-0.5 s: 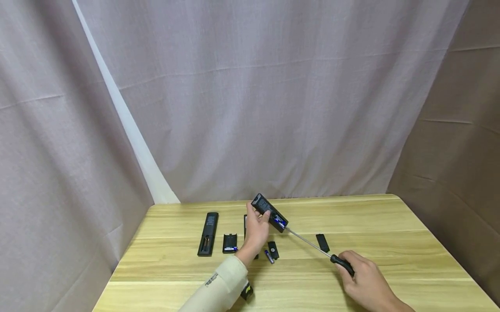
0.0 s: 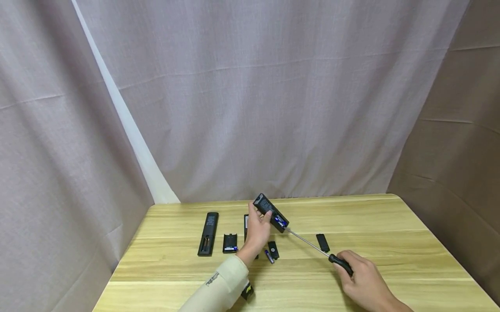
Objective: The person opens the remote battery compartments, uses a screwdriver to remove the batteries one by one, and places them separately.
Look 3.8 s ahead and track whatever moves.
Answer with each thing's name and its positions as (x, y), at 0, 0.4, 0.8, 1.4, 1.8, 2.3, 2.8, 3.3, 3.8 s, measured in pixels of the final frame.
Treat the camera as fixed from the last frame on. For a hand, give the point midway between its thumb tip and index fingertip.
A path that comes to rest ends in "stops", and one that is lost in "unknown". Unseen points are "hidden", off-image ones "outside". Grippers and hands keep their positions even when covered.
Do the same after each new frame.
black-handled screwdriver: (322, 251) (323, 252) (325, 253) (325, 251) (324, 250) (321, 250) (318, 248) (314, 247) (312, 245)
blue and silver battery: (280, 224) (280, 224) (286, 232) (293, 249) stops
right hand: (340, 262) (342, 262) (344, 263) (344, 262) (343, 261) (338, 260) (336, 259) (330, 256) (328, 255)

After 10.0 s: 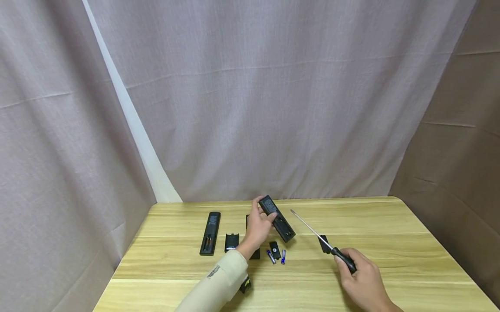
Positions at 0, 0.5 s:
black remote control: (277, 218) (293, 229)
left hand: (278, 203) (297, 211)

